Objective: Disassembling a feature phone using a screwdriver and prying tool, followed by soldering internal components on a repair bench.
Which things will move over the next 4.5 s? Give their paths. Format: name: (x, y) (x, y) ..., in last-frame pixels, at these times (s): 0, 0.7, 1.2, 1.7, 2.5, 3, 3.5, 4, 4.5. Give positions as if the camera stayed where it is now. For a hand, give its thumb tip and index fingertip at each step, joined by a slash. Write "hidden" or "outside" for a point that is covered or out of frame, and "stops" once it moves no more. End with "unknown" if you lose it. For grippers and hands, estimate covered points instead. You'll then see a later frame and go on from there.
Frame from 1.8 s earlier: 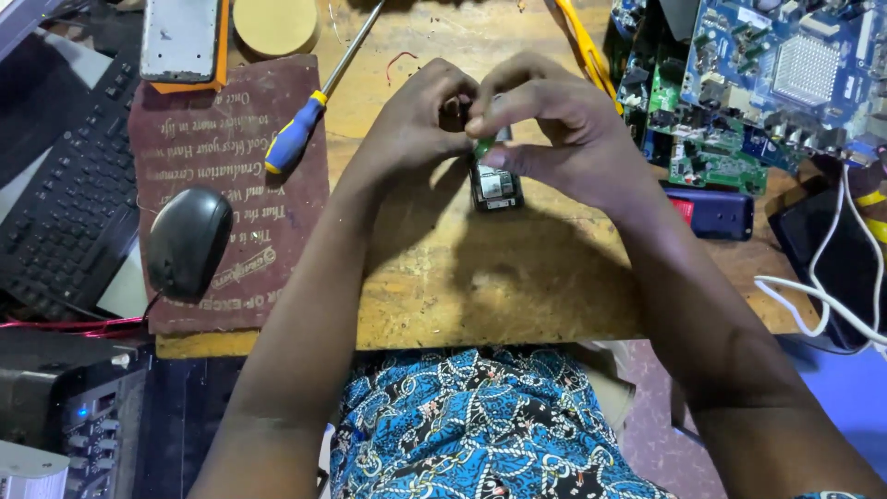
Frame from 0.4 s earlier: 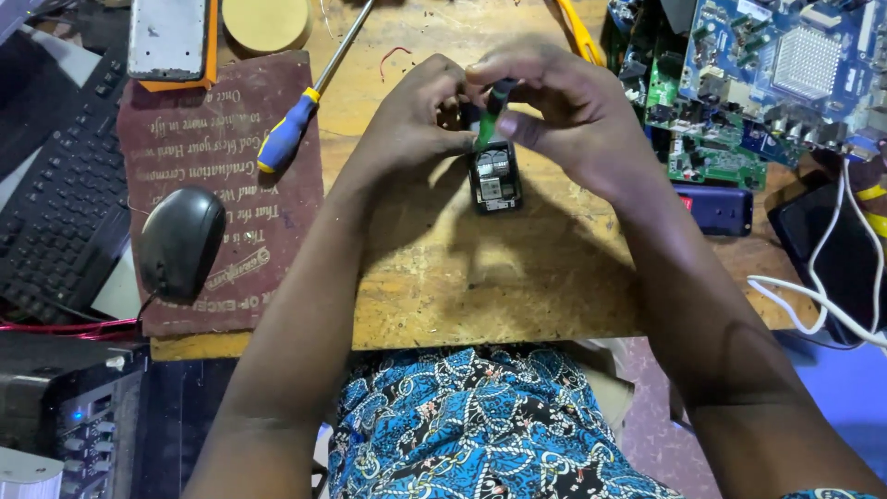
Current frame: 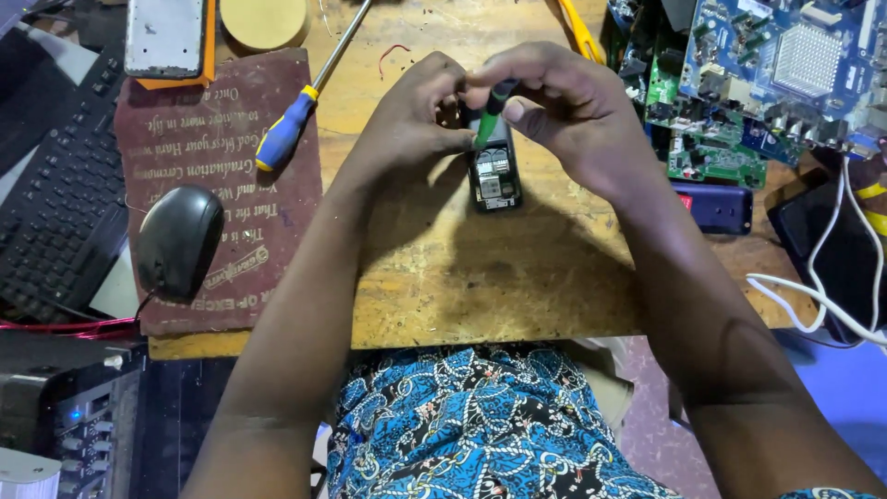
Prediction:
green and black screwdriver: (491, 116) (510, 86) (536, 55) (543, 45) (544, 45) (536, 57) stops
left hand: (485, 138)/(476, 106) (480, 137)/(479, 111) (479, 146)/(477, 131) (396, 73)/(405, 74) (504, 159)/(461, 110) (487, 157)/(461, 116) stops
right hand: (499, 103)/(476, 83) (515, 73)/(515, 39) (553, 33)/(562, 5) (560, 22)/outside (547, 26)/outside (538, 31)/outside (521, 43)/outside (503, 56)/(522, 17) (499, 55)/(513, 20)

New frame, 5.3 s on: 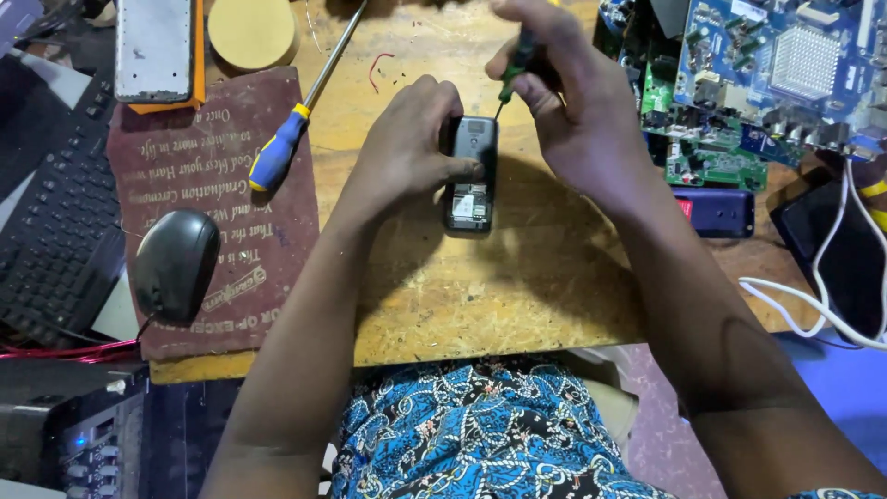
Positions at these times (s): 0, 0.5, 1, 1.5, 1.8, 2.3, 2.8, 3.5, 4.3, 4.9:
green and black screwdriver: (514, 72) (525, 74) (518, 71) (521, 75) (524, 79) (522, 79) (524, 73) (531, 69) (533, 68) (533, 61)
left hand: (479, 164)/(449, 129) (485, 169)/(451, 129) (488, 166)/(450, 131) (485, 166)/(449, 129) (484, 165)/(450, 130) (483, 165)/(449, 130) (484, 163)/(450, 130) (469, 129)/(458, 127) (476, 132)/(477, 113) (383, 90)/(393, 99)
right hand: (524, 81)/(510, 11) (503, 68)/(510, 50) (495, 84)/(502, 37) (499, 93)/(505, 50) (504, 86)/(504, 64) (518, 71)/(513, 44) (534, 73)/(516, 30) (541, 52)/(534, 26) (543, 46)/(545, 13) (549, 42)/outside

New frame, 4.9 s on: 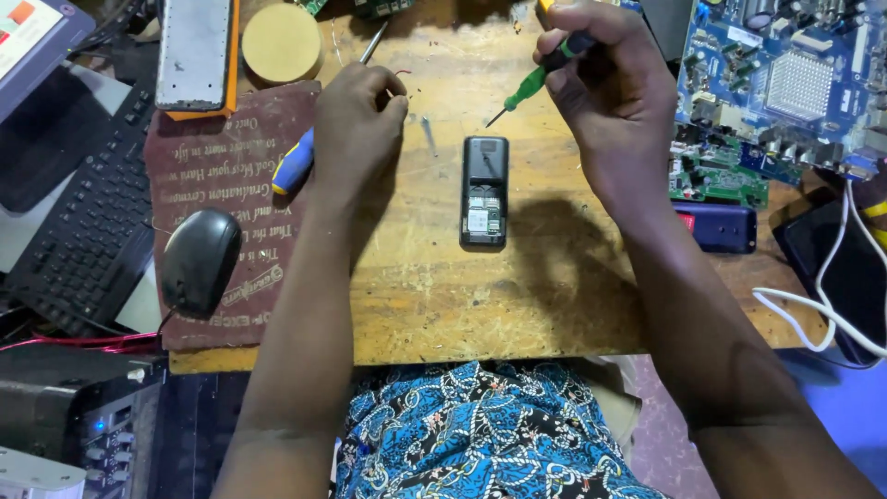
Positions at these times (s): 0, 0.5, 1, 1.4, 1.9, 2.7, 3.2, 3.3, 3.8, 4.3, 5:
green and black screwdriver: (535, 80) (530, 84) (502, 98) (498, 102) (480, 96) (477, 94) (477, 99) (485, 96) (475, 106) stops
left hand: (398, 105)/(407, 113) (435, 108)/(439, 114) (471, 172)/(456, 150) stops
right hand: (550, 63)/(560, 24) (536, 70)/(552, 19) (507, 93)/(515, 32) (504, 95)/(511, 35) (475, 95)/(473, 33) (458, 104)/(446, 66) (478, 102)/(447, 65) (458, 107)/(454, 72) (473, 105)/(451, 85) (463, 116)/(462, 81) (482, 112)/(465, 69)

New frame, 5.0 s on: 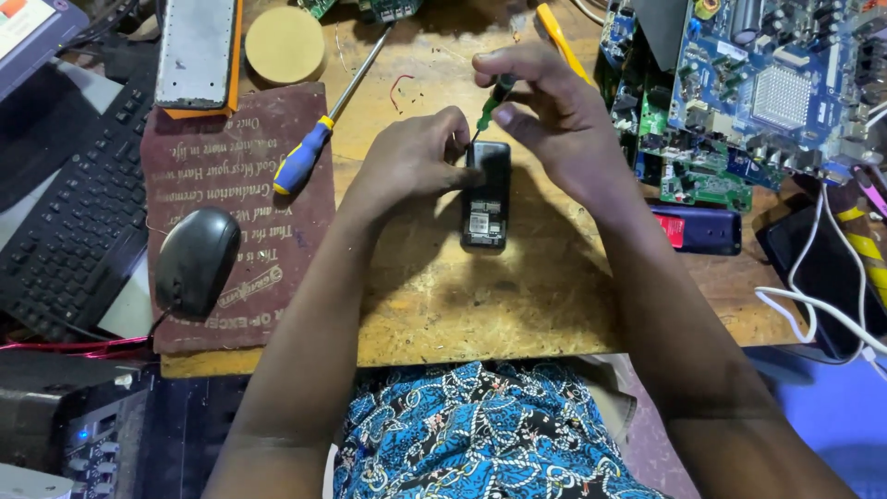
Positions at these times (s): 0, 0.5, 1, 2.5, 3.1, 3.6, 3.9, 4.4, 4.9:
black feature phone: (486, 195) (487, 196) (486, 193) (487, 195) (493, 196) (494, 206) (495, 205) (437, 114) (442, 146)
green and black screwdriver: (493, 101) (494, 101) (494, 110) (532, 83) (553, 94) (549, 94) (555, 101) (513, 122) (516, 141)
left hand: (479, 176)/(456, 151) (475, 177)/(457, 150) (480, 177)/(458, 151) (405, 109)/(419, 108) (510, 197)/(485, 150) (501, 174)/(477, 142) (493, 184)/(470, 161) (432, 85)/(423, 70) (438, 58)/(491, 103)
right hand: (494, 112)/(482, 69) (487, 108)/(484, 78) (493, 103)/(489, 89) (551, 64)/(568, 8) (563, 71)/(568, 23) (560, 66)/(567, 25) (563, 72)/(567, 22) (484, 130)/(476, 108) (522, 82)/(497, 88)

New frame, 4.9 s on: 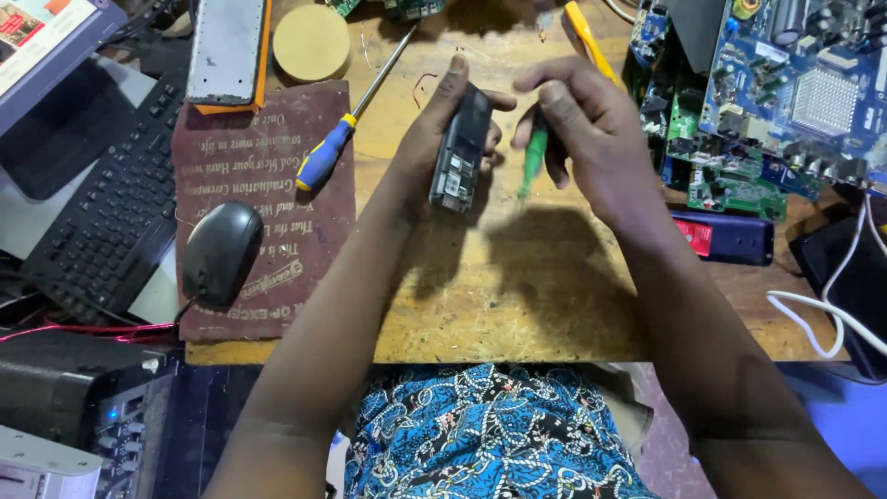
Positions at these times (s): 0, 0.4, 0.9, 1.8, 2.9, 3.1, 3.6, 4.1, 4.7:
black feature phone: (462, 148) (476, 153) (481, 158) (453, 131) (459, 139) (457, 137) (452, 135) (455, 136) (458, 129)
green and black screwdriver: (536, 144) (548, 104) (547, 116) (554, 113) (542, 117) (540, 113) (536, 134) (529, 137) (542, 132)
left hand: (461, 59)/(513, 104) (470, 65)/(530, 102) (477, 69)/(529, 117) (421, 52)/(487, 55) (436, 58)/(497, 63) (433, 58)/(496, 65) (427, 56)/(487, 63) (430, 58)/(490, 65) (445, 59)/(467, 41)
right hand: (545, 85)/(520, 90) (562, 81)/(587, 31) (562, 89)/(580, 45) (554, 103)/(576, 50) (525, 107)/(557, 53) (528, 115)/(552, 47) (515, 138)/(542, 68) (500, 140)/(531, 77) (541, 106)/(539, 62)

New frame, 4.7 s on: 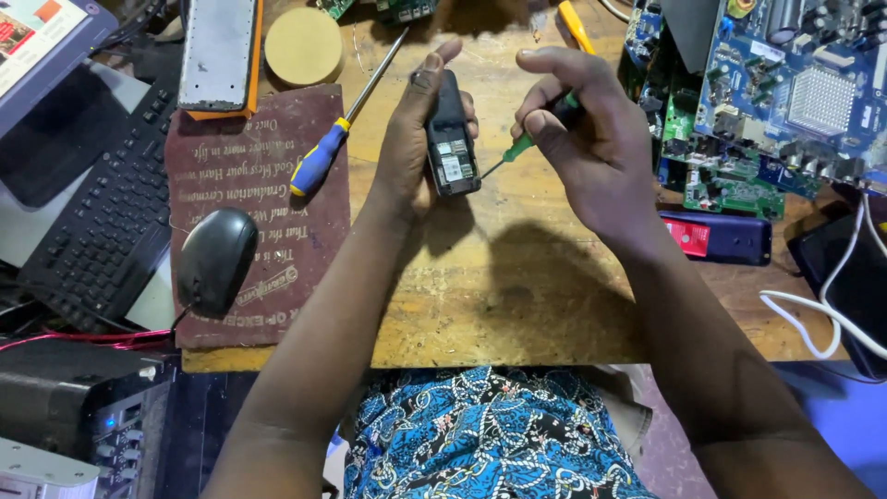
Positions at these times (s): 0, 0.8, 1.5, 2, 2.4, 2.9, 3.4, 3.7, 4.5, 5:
black feature phone: (449, 133) (467, 96) (452, 95) (463, 97) (470, 93) (500, 101) (509, 110) (509, 111) (511, 121) (475, 128)
green and black screwdriver: (532, 136) (527, 129) (518, 139) (509, 146) (510, 142) (541, 126) (542, 127) (543, 127) (567, 106) (568, 102)
left hand: (435, 63)/(457, 43) (477, 92)/(484, 81) (465, 89)/(458, 67) (484, 96)/(479, 79) (501, 136)/(481, 82) (517, 153)/(488, 28) (519, 164)/(512, 44) (522, 168)/(515, 45) (505, 178)/(527, 64) (481, 146)/(494, 92)
right hand: (531, 110)/(527, 65) (492, 152)/(502, 117) (498, 157)/(481, 134) (486, 167)/(494, 137) (498, 165)/(494, 139) (519, 138)/(500, 119) (522, 152)/(502, 109) (523, 147)/(507, 115) (541, 110)/(524, 89) (536, 98)/(527, 63)

